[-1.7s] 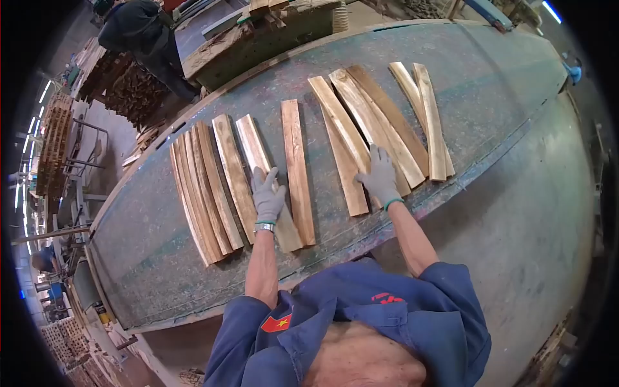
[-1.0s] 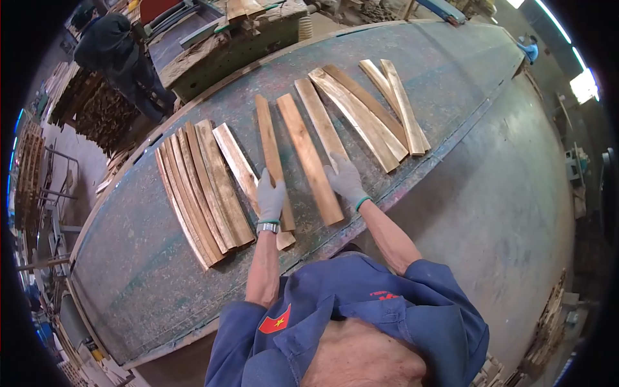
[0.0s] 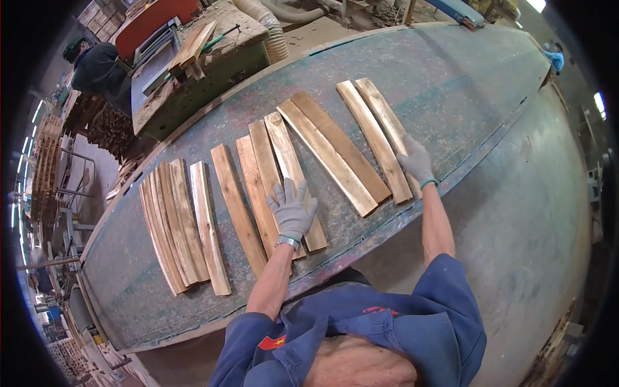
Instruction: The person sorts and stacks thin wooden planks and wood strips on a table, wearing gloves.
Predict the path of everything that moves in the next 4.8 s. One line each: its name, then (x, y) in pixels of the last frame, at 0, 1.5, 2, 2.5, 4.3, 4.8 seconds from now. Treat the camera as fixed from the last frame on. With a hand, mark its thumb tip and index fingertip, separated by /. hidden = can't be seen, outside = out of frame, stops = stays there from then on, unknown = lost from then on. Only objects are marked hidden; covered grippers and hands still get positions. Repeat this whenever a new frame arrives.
pale wooden plank: (208, 228) (245, 201) (355, 148) (470, 102) hidden hidden
reddish wooden plank: (237, 210) (266, 196) (369, 145) (476, 102) hidden hidden
orange-brown wooden plank: (259, 198) (289, 194) (367, 148) (464, 105) hidden hidden
tan wooden plank: (274, 187) (298, 179) (402, 131) (490, 97) hidden hidden
cream wooden plank: (294, 179) (315, 170) (406, 125) (487, 94) hidden hidden
light wooden plank: (328, 159) (329, 159) (424, 117) (497, 90) hidden hidden
brown wooden plank: (342, 145) (344, 147) (430, 111) (498, 87) hidden hidden
light tan wooden plank: (376, 140) (362, 147) (443, 113) (503, 90) hidden hidden
blond wooden plank: (393, 133) (380, 142) (460, 112) (519, 93) hidden hidden
left hand: (315, 199)/(301, 180) (246, 191)/(234, 184) (362, 135)/(348, 125) (472, 95)/(462, 86) (512, 66)/(509, 60) (500, 33)/(498, 28)
right hand: (397, 154)/(404, 134) (381, 223)/(392, 207) (459, 297)/(457, 301) (501, 272)/(497, 277) (531, 65)/(532, 64) (507, 55)/(505, 49)

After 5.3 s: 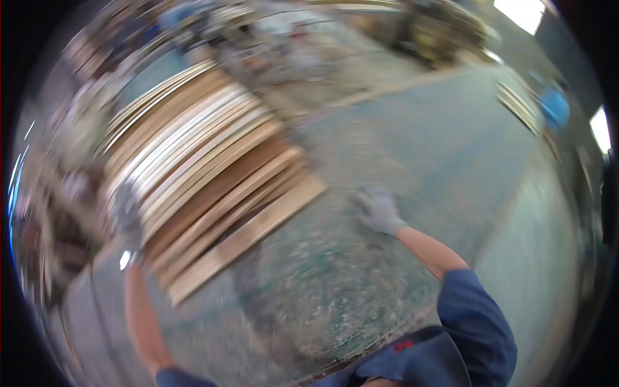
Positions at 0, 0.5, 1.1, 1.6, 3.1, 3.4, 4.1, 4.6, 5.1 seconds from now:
large batch of wood strips: (208, 174) (208, 174) (198, 179) (221, 188) (258, 255) (271, 272) (328, 260) (366, 235) (367, 230)
pale wood strip: hidden hidden hidden hidden (246, 165) (246, 165) (246, 165) (246, 165) (202, 198)
left hand: (130, 198)/(129, 183) (149, 136)/(148, 129) (151, 117)/(142, 110) (160, 123)/(152, 120) (167, 197)/(161, 211) (176, 231)/(171, 244) (228, 247)/(218, 261) (266, 259)/(259, 256) (193, 227)/(176, 214)

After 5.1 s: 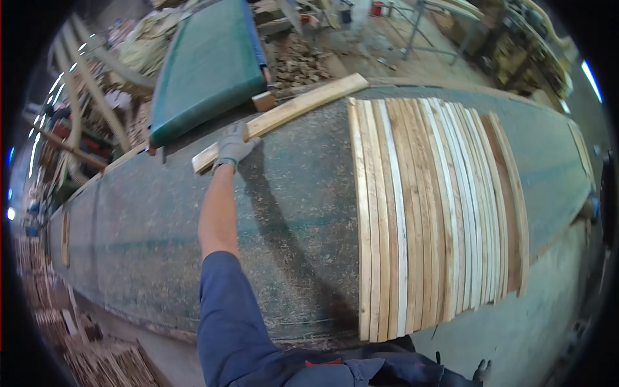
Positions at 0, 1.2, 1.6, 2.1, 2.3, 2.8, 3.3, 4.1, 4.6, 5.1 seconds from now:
pale wood strip: (280, 116) (495, 257) hidden hidden hidden hidden hidden hidden hidden hidden
light wooden plank: hidden (504, 198) (520, 199) (523, 197) (523, 197) (523, 197) (523, 197) (551, 177) (560, 176) (569, 178)
pale wooden plank: hidden (517, 203) (526, 222) (529, 218) (535, 202) (546, 182) (549, 181) (549, 181) (558, 176) (559, 187)
brown wooden plank: hidden (496, 202) (496, 202) (496, 202) (512, 193) (544, 191) (544, 188) (550, 191) stops
brown wooden plank: hidden hidden (547, 236) (546, 223) (552, 210) (562, 206) (562, 206) (557, 190) (557, 185) (551, 184)
tan wooden plank: hidden hidden (501, 208) (501, 208) (501, 208) (520, 186) (519, 188) (536, 181) (548, 179) (549, 180)
left hand: (259, 143)/(242, 125) (522, 254)/(522, 235) (523, 257)/(520, 238) (527, 235)/(524, 221) (532, 226)/(531, 211) (537, 219)/(537, 206) (534, 216)/(532, 203) (544, 203)/(539, 191) (556, 212)/(552, 196) (556, 212)/(552, 195)
right hand: (485, 360)/(492, 360) (523, 245)/(533, 220) (553, 229)/(548, 217) (535, 258)/(538, 242) (542, 236)/(546, 220) (555, 211)/(559, 198) (552, 216)/(551, 202) (565, 220)/(566, 215) (560, 220)/(565, 206) (567, 215)/(568, 205)

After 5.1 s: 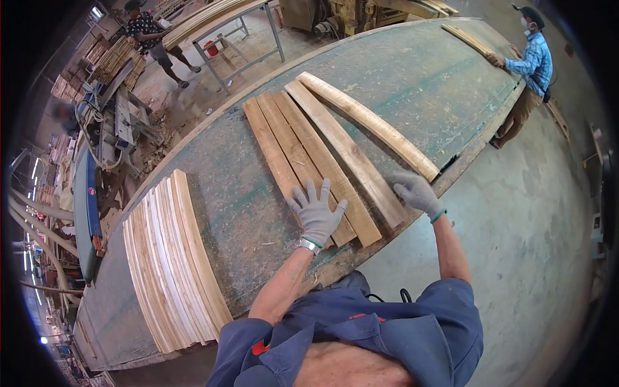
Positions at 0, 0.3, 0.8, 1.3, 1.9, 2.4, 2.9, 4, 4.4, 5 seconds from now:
light wooden plank: (371, 121) (366, 116) (364, 121) (357, 130) (351, 140) (379, 94) (413, 103) stops
pale wooden plank: (348, 153) (348, 153) (348, 153) (344, 145) (337, 147) (373, 102) (403, 109) stops
brown wooden plank: (331, 169) (331, 169) (331, 169) (333, 161) (324, 156) (369, 108) (395, 113) stops
brown wooden plank: (309, 169) (309, 169) (309, 169) (313, 162) (310, 161) (358, 114) (379, 116) stops
tan wooden plank: (286, 172) (286, 172) (286, 175) (294, 166) (294, 168) (349, 119) (367, 121) stops
blond wooden plank: hidden hidden hidden hidden hidden (205, 251) (242, 221) (271, 215) (266, 195) (307, 168)
tan wooden plank: hidden hidden hidden hidden hidden (178, 261) (218, 242) (268, 209) stops
tan wooden plank: hidden hidden hidden hidden hidden (196, 255) (238, 227) (260, 239) stops
light wooden plank: hidden hidden hidden hidden hidden (182, 261) (222, 237) (256, 214) stops
light wooden plank: hidden hidden hidden hidden hidden (189, 258) (226, 236) (219, 247) (224, 244) (250, 216)
pale wooden plank: hidden hidden hidden hidden hidden (185, 260) (220, 243) (207, 261) (211, 255) (233, 230)
left hand: (344, 203)/(323, 181) (340, 205)/(321, 181) (309, 200)/(285, 182) (310, 193)/(294, 172) (162, 253)/(149, 253) (191, 256)/(175, 250) (242, 233)/(216, 224) (215, 255)/(201, 243) (230, 249)/(213, 237) (253, 232)/(234, 213)
right hand: (400, 184)/(395, 166) (414, 167)/(412, 148) (400, 169)/(402, 158) (397, 183)/(401, 168) (287, 189)/(282, 175) (348, 141)/(347, 127) (261, 243)/(271, 221) (287, 238)/(293, 226) (314, 231)/(317, 207) (334, 206)/(342, 184)

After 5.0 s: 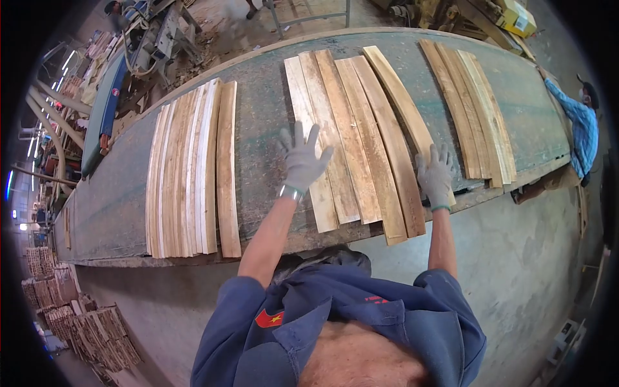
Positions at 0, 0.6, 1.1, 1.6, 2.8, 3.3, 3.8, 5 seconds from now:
blond wooden plank: (411, 116) (413, 117) (413, 117) (413, 117) (413, 117) (413, 117) (414, 105) (416, 96)
tan wooden plank: (394, 143) (394, 143) (394, 143) (394, 143) (394, 143) (394, 143) (392, 110) (387, 115)
tan wooden plank: (374, 150) (373, 133) (365, 125) (365, 125) (365, 125) (367, 104) (362, 116) (362, 116)
light wooden plank: (350, 135) (350, 135) (350, 135) (344, 130) (345, 119) (333, 113) stops
light wooden plank: (330, 137) (325, 128) (320, 128) (318, 133) (318, 133) (318, 133) (321, 129) (350, 118)
pale wooden plank: (309, 143) (305, 128) (287, 134) (276, 138) (276, 139) (278, 139) (302, 135) (331, 121)
left hand: (331, 152)/(316, 127) (340, 202)/(335, 172) (300, 185)/(287, 160) (279, 172)/(259, 153) (274, 151)/(259, 134) (287, 152)/(272, 130) (315, 153)/(306, 132) (177, 182)/(165, 174)
right hand: (413, 161)/(426, 146) (370, 208)/(387, 178) (325, 209)/(342, 172) (349, 192)/(359, 170) (377, 174)/(380, 159) (408, 168)/(412, 149) (434, 152)/(446, 144) (440, 162)/(450, 147)

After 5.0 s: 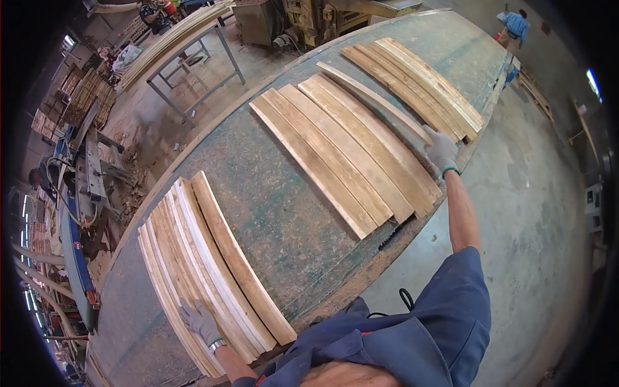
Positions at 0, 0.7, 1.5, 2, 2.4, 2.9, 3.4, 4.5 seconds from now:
large batch of wood strips: (198, 281) (198, 279) (194, 289) (194, 287) (188, 293) stops
blond wooden plank: (379, 104) (387, 122) stops
light wooden plank: (328, 157) (326, 158) (350, 115) stops
pale wooden plank: (312, 168) (311, 168) (340, 119) stops
brown wooden plank: (239, 259) (239, 259) (245, 260) (248, 246) (273, 225) (274, 204) (303, 185) (303, 185)
whitish wooden plank: hidden hidden (212, 279) (212, 279) (222, 273) (236, 281) (231, 277) (253, 223)
small bunch of wood strips: hidden hidden (204, 282) (204, 280) (213, 275) (219, 283) (223, 279) (236, 254)
left hand: (196, 302)/(179, 300) (198, 299)/(181, 296) (242, 304)/(221, 289) (242, 300)/(211, 290) (256, 300)/(226, 282) (261, 306)/(239, 282) (245, 292)/(213, 278) (255, 266)/(222, 262)
right hand: (425, 148)/(425, 131) (319, 209)/(316, 189) (255, 297)/(247, 280) (273, 304)/(266, 275) (298, 277)/(289, 252) (297, 267)/(292, 243) (264, 328)/(268, 295) (297, 266)/(290, 240)

